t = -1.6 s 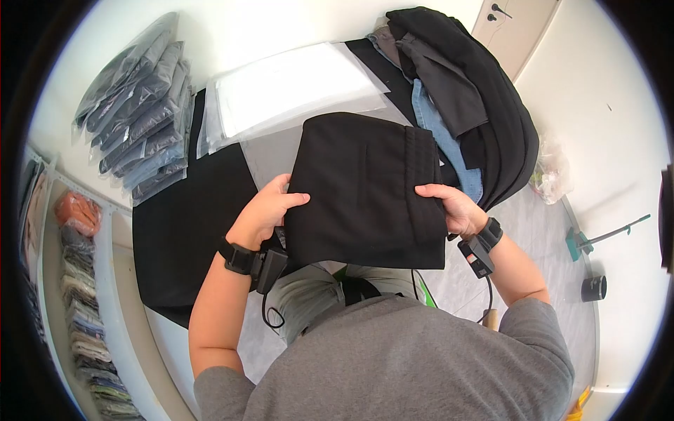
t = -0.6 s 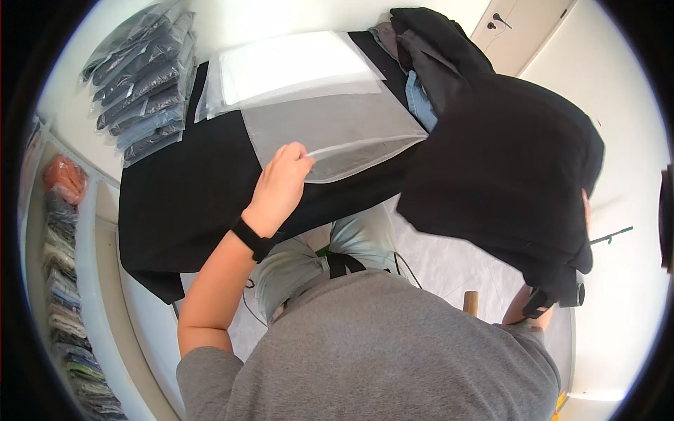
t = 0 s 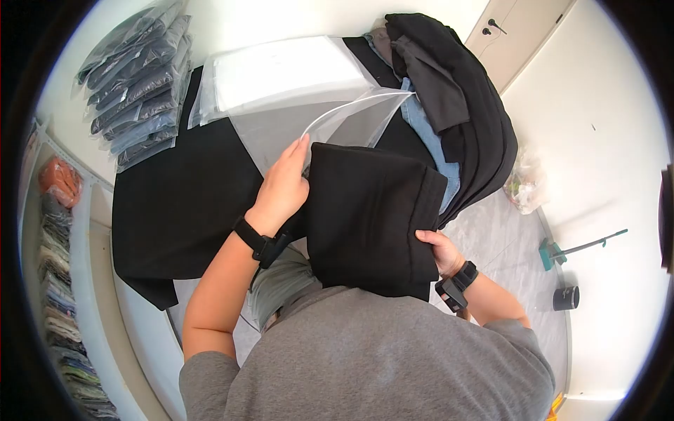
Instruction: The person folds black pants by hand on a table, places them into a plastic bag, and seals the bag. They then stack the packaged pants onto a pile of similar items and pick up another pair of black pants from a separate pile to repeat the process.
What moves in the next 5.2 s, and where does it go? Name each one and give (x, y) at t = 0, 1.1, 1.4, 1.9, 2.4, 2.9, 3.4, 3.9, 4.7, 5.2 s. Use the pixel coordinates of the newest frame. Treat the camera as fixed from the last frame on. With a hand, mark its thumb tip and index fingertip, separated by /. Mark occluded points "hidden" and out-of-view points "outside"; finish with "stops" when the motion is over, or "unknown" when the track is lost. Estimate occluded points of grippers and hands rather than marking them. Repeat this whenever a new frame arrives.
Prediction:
folded black pants: (372, 218) (373, 156) (363, 157) (357, 148) (331, 133) (293, 92) (297, 95) (285, 85) (284, 71) (284, 71)
clear plastic zip bag: (311, 124) (321, 112) (319, 111) (316, 111) (309, 108) (293, 97) (300, 106) (294, 100) (294, 94) (300, 90)
left hand: (295, 174)/(305, 136) (280, 164)/(273, 152) (279, 160)/(271, 156) (283, 159)/(277, 159) (281, 160)/(277, 157) (283, 166)/(280, 161) (315, 193)/(311, 181) (320, 196)/(311, 169) (321, 195)/(313, 168) (215, 85)/(214, 98)
right hand: (419, 228)/(400, 222) (429, 151)/(401, 141) (404, 161)/(378, 152) (382, 152)/(362, 150) (352, 152)/(337, 157) (309, 96)/(301, 101) (301, 105)/(293, 110) (281, 92)/(278, 104) (269, 107)/(267, 109) (361, 51)/(363, 60)

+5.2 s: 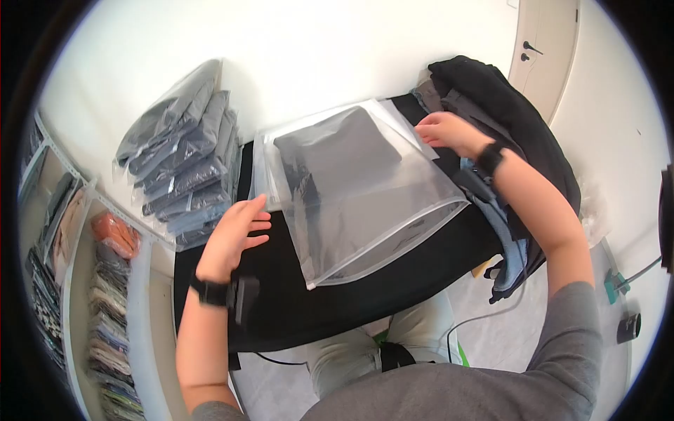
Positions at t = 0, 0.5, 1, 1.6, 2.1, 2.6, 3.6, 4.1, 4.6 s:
folded black pants: (337, 158) (335, 151) (342, 174) (345, 216) stops
clear plastic zip bag: (355, 192) (354, 182) (358, 214) (362, 270) (359, 255) (353, 246) (345, 238) stops
left hand: (261, 197)/(264, 203) (306, 185)/(303, 195) (291, 197)/(294, 196) (285, 311)/(297, 288) (269, 292)/(286, 304) (263, 268)/(278, 296) (337, 272)/(340, 240) (329, 260)/(335, 233) (320, 254)/(324, 223)
right hand: (413, 129)/(417, 136) (386, 157)/(397, 159) (411, 166)/(406, 151) (445, 270)/(438, 251) (454, 252)/(443, 258) (450, 245)/(459, 226) (376, 252)/(362, 230) (374, 250)/(361, 228) unknown

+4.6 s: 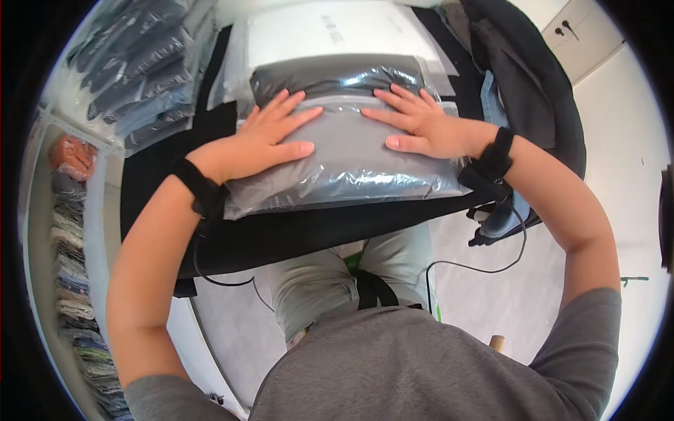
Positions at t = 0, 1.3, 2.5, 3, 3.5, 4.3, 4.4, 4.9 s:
folded black pants: (339, 116) (339, 116) (339, 116) (339, 116) (346, 104) (333, 85) (329, 134) (336, 165)
clear plastic zip bag: (342, 135) (335, 131) (349, 126) (347, 126) (358, 116) (340, 83) (331, 135) (336, 168)
left hand: (306, 151)/(316, 113) (224, 107)/(227, 116) (209, 109)/(220, 112) (280, 229)/(272, 163) (261, 182)/(257, 149) (177, 13)/(193, 37) (201, 44)/(207, 71) (210, 141)/(229, 167)

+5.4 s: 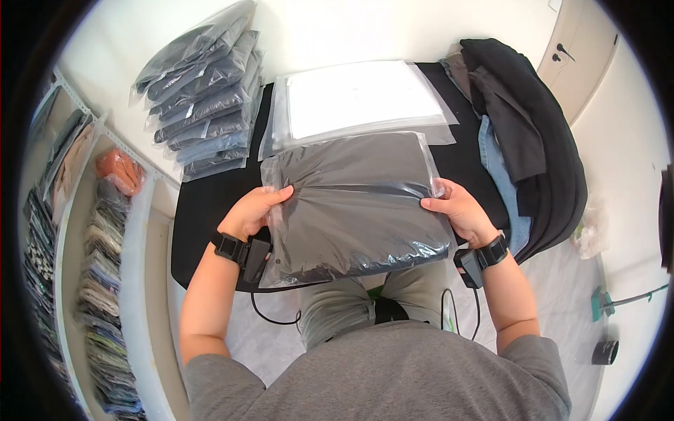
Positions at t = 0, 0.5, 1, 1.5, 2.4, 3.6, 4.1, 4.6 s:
folded black pants: (356, 205) (357, 209) (357, 209) (357, 209) (363, 208) (189, 22) (190, 29) (195, 26)
clear plastic zip bag: (356, 207) (356, 209) (356, 209) (356, 209) (361, 211) (188, 21) (190, 29) (194, 26)
left hand: (292, 188)/(296, 196) (273, 178)/(249, 153) unknown
right hand: (422, 203)/(416, 187) (433, 197)/(449, 162) unknown

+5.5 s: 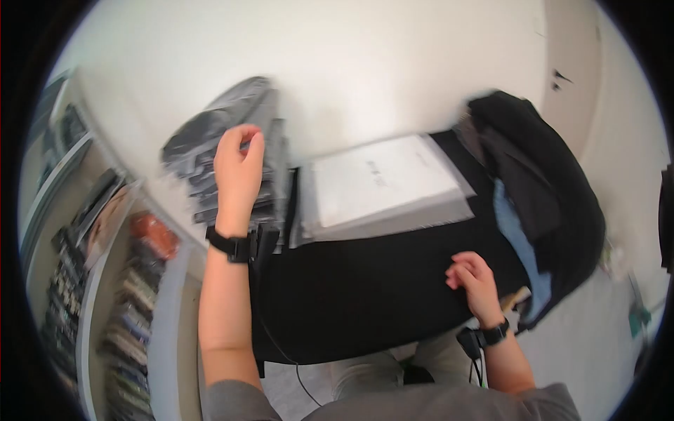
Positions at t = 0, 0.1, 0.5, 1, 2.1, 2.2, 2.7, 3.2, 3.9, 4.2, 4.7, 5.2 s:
black drawstring pants: (563, 166) (563, 166) (563, 166) (567, 171) (571, 148) (570, 167) (550, 228) (558, 218) (604, 225) (634, 275) (622, 353) (596, 346)
left hand: (256, 136)/(254, 133) (292, 160)/(290, 157) (328, 225)/(327, 219) (338, 226)/(340, 219) (341, 223)/(346, 220) (342, 223)/(347, 220) (365, 232)/(369, 228) (373, 236)/(378, 236) (385, 232)/(390, 227) (527, 295)/(535, 240) (599, 287)/(601, 265) (646, 294)/(645, 279)
right hand: (458, 267)/(454, 259) (459, 267)/(455, 260) (459, 265)/(455, 257) (551, 154)/(537, 154) (612, 130)/(603, 124) (628, 170)/(617, 161) (559, 286)/(547, 284) (491, 231)/(495, 215) (634, 193)/(626, 175) unknown

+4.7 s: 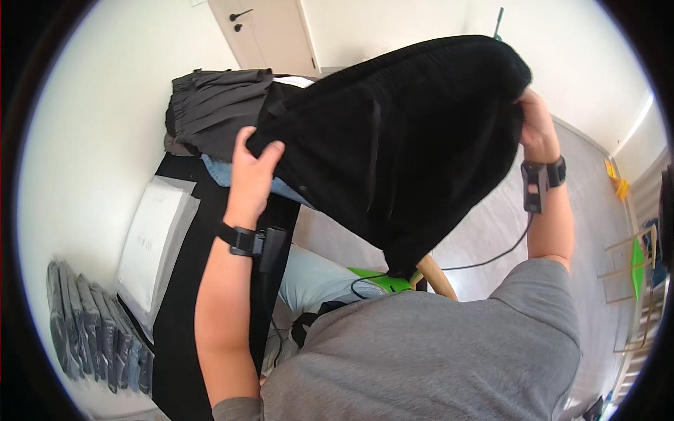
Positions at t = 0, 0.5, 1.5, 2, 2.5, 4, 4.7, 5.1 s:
black drawstring pants: (400, 137) (370, 164) (380, 157) (387, 156) (375, 149) (380, 143) (309, 124) (278, 175)
left hand: (281, 142)/(270, 127) (324, 84)/(319, 77) (272, 102)/(270, 92) (274, 110)/(281, 106) (361, 107)/(344, 105) (368, 86)/(360, 69) (227, 23)/(220, 4) unknown
right hand: (504, 89)/(494, 77) (449, 158)/(440, 147) (483, 125)/(480, 116) (494, 118)/(486, 110) (385, 109)/(388, 105) (440, 166)/(435, 143) (400, 214)/(403, 207) (409, 210)/(413, 203)

